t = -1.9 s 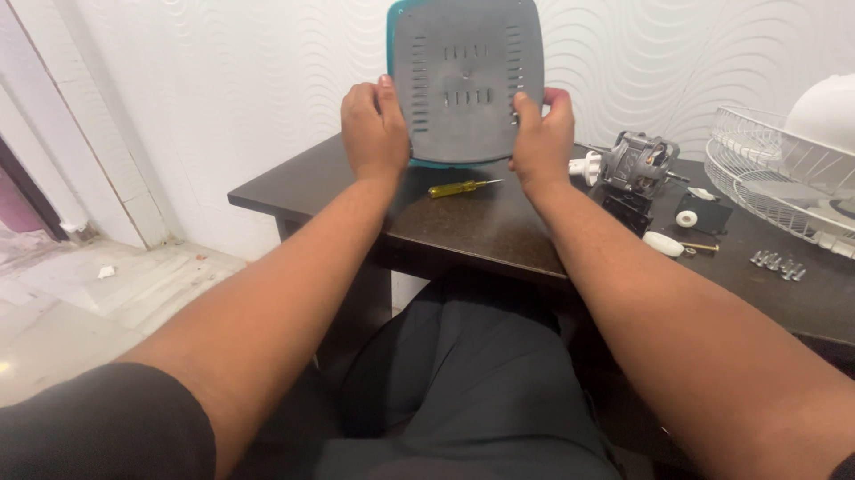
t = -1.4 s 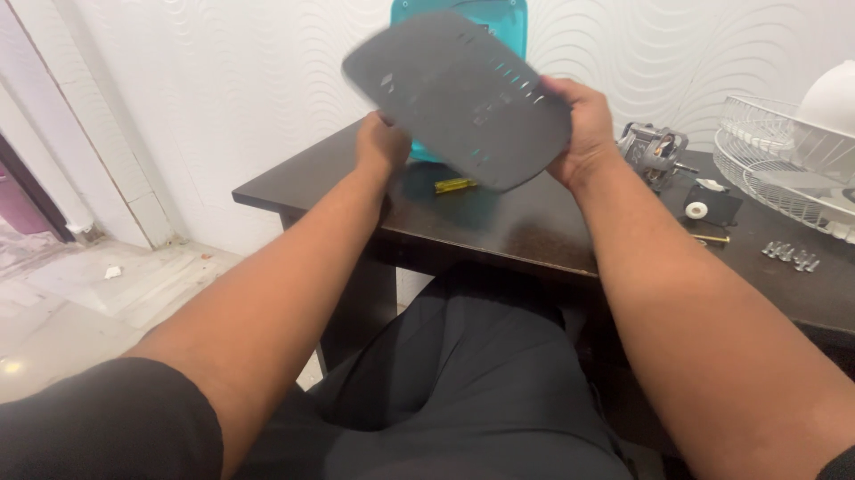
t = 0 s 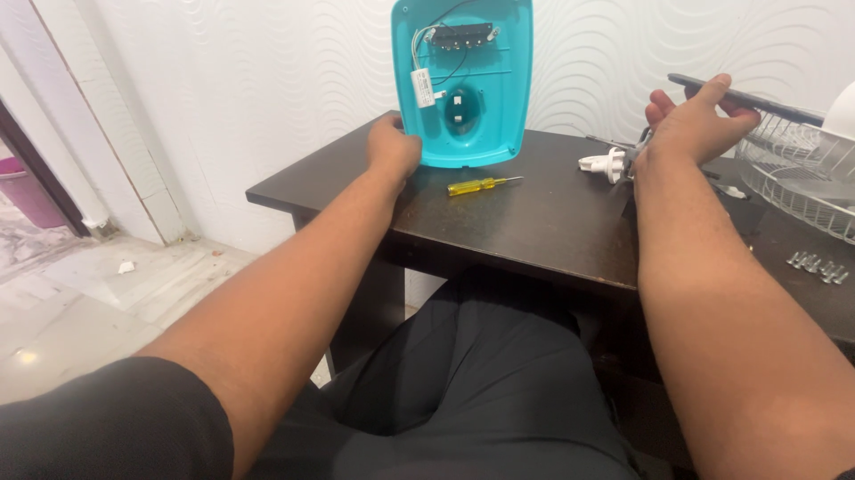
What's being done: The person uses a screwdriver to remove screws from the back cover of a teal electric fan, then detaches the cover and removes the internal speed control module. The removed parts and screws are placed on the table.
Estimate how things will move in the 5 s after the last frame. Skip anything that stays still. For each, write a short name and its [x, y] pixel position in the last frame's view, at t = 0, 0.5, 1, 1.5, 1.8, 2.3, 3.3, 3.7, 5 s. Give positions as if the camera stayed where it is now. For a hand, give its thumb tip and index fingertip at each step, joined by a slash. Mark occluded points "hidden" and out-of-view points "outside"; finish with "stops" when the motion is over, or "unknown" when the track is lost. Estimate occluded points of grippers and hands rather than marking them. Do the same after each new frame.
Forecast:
gray vented cover plate: [745, 99] [763, 104] stops
yellow screwdriver: [481, 184] [481, 184] [481, 184] [471, 175] [482, 145] [483, 121] [490, 118] stops
white capacitor with wires: [422, 88] [422, 88] [422, 88] [422, 88] [422, 88] [422, 88] [427, 98] [429, 102] [439, 114]
left hand: [413, 141]/[408, 122] [411, 141]/[408, 121] [410, 138]/[407, 121] [408, 134]/[395, 111] [408, 127]/[397, 115] [440, 103]/[403, 85] [447, 118]/[435, 100] [428, 119]/[419, 89] [454, 129]/[429, 87]
right hand: [726, 82]/[726, 95] [720, 85]/[728, 92] [496, 171]/[488, 175] [479, 178]/[472, 171] [486, 150]/[474, 140] [497, 131]/[486, 106] [482, 108]/[484, 109] [480, 115]/[479, 114] [483, 119]/[487, 110]

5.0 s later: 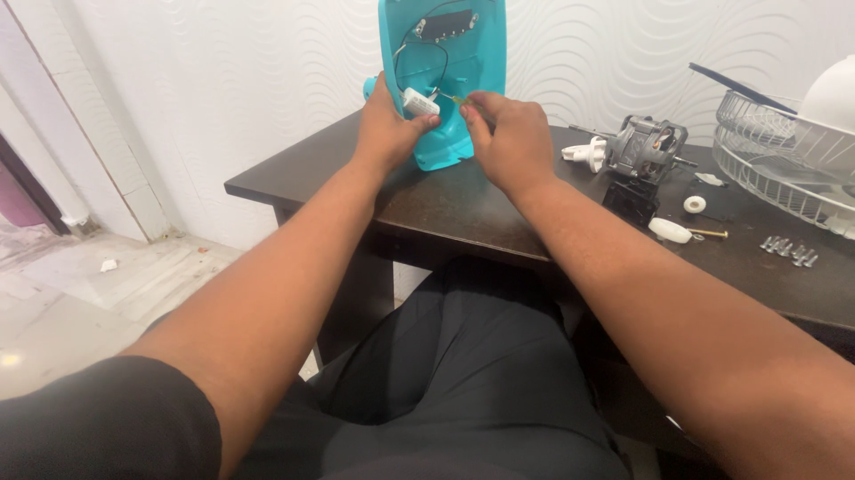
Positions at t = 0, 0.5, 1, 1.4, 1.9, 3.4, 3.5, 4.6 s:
yellow screwdriver: [470, 107] [473, 109] [475, 108] [472, 108] [475, 107] [477, 108] [476, 108] [488, 125]
right hand: [464, 108]/[469, 99] [470, 100]/[475, 111] [459, 109]/[466, 98] [464, 102]/[471, 113] [470, 96]/[478, 106] [472, 96]/[474, 95] [478, 95]/[478, 107] [491, 106]/[497, 115]

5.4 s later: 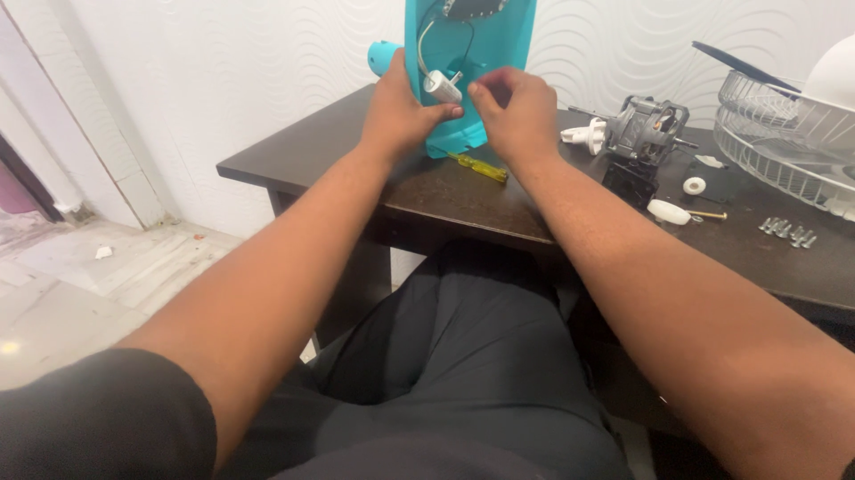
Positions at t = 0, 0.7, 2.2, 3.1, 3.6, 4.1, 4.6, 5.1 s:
teal fan base: [466, 57] [490, 58] [465, 58] [460, 57] [464, 58] [459, 56] stops
white capacitor with wires: [442, 88] [467, 102] [469, 103] [505, 139] [527, 161] stops
small silver screw: [460, 76] hidden hidden hidden hidden [760, 252] [774, 252] hidden
left hand: [460, 114]/[425, 61] [475, 122]/[445, 66] [474, 121]/[426, 67] [469, 103]/[423, 66] [465, 95]/[421, 60] [457, 88]/[420, 58] [454, 85]/[421, 63] [451, 77]/[420, 66]
right hand: [473, 90]/[481, 88] [476, 86]/[482, 87] [494, 93]/[503, 91] [506, 86]/[505, 86] [637, 178]/[652, 171] [765, 252]/[786, 256] [767, 288]/[771, 270] [765, 262]/[760, 273]

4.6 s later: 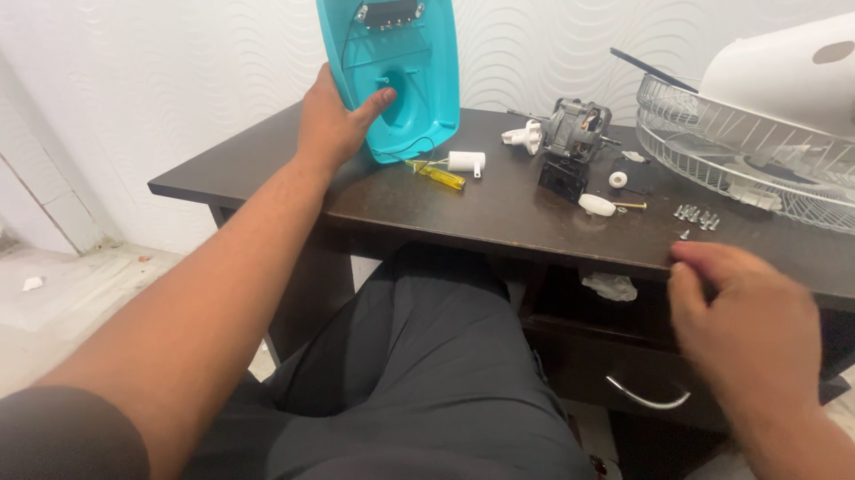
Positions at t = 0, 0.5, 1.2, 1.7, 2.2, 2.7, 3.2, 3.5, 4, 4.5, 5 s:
teal fan base: [393, 65] [392, 64] [389, 64] [391, 67] [381, 68] [372, 61] [376, 63] [381, 63] [359, 64] [370, 69] [387, 81]
yellow screwdriver: [434, 173] [434, 173] [434, 173] [434, 173] [434, 173] [434, 173] [428, 175] [445, 144] [467, 97] [475, 102] [488, 98]
left hand: [391, 92]/[357, 72] [387, 85]/[357, 74] [384, 83]/[354, 73] [377, 82]/[334, 61] [341, 74]/[302, 75] [323, 80]/[297, 76] [332, 90]/[309, 89] [337, 118]/[337, 114] [321, 108]/[297, 117] [310, 91]/[263, 81] [280, 51]/[279, 51]
right hand: [680, 268]/[684, 251] [679, 244]/[678, 254] [678, 230]/[677, 224] [569, 229]/[560, 224] [438, 158]/[441, 146] [453, 122]/[461, 120] [420, 176]/[425, 166] [439, 140]/[450, 137] [463, 101]/[471, 101] [465, 101]/[474, 100] [467, 102]/[459, 88]

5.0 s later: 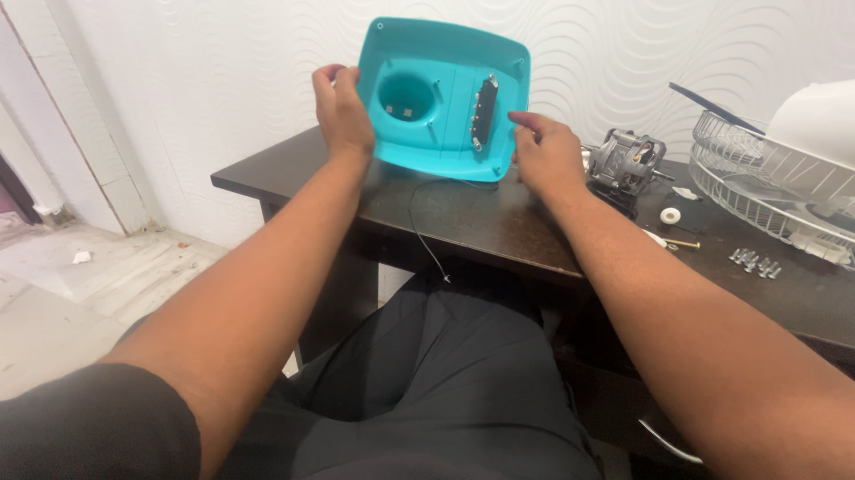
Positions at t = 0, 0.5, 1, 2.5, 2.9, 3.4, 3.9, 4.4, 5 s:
teal fan base: [442, 101] [442, 103] [430, 85] [431, 76] [424, 75] [428, 74] [426, 74] [430, 76] [434, 76]
yellow screwdriver: [539, 126] [552, 123] [512, 149] [450, 137] stops
left hand: [348, 66]/[345, 66] [318, 77]/[347, 112] [343, 61]/[372, 68] [394, 106]/[383, 83] [389, 104]/[377, 73] [390, 108]/[380, 66] [392, 133]/[394, 86] [403, 122]/[397, 85] [408, 141]/[403, 82]
right hand: [520, 128]/[512, 113] [537, 118]/[542, 103] [499, 151]/[499, 145] [437, 134]/[444, 138] [436, 138]/[442, 128] [434, 133]/[440, 127] [435, 140]/[437, 140] [443, 137]/[445, 145] [447, 125]/[451, 134]

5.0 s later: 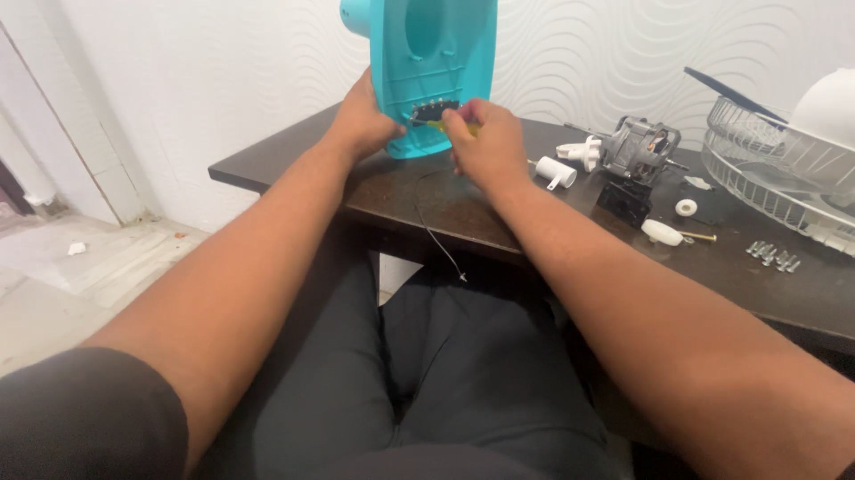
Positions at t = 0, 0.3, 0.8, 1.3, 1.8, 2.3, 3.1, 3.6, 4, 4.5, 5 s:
teal fan base: [433, 60] [441, 61] [435, 63] [436, 61] [435, 65] [432, 63] [430, 62] [430, 62] [448, 65] [463, 75] [462, 75]
yellow screwdriver: [448, 127] [453, 125] [452, 126] [454, 122] [453, 126] [446, 127] [454, 119] [439, 161] [445, 167] stops
left hand: [406, 128]/[400, 66] [417, 132]/[403, 63] [414, 129]/[400, 64] [414, 129]/[400, 65] [413, 127]/[399, 62] [410, 127]/[396, 60] [409, 126]/[394, 60] [410, 125]/[393, 61] [426, 128]/[408, 73] [432, 131]/[422, 79] [444, 130]/[423, 81]
right hand: [446, 111]/[451, 120] [434, 109]/[445, 114] [429, 110]/[432, 116] [435, 113]/[438, 113] [433, 119]/[436, 116] [428, 130]/[431, 119] [443, 126]/[448, 120] [440, 154]/[437, 148] [435, 132]/[446, 136] stops

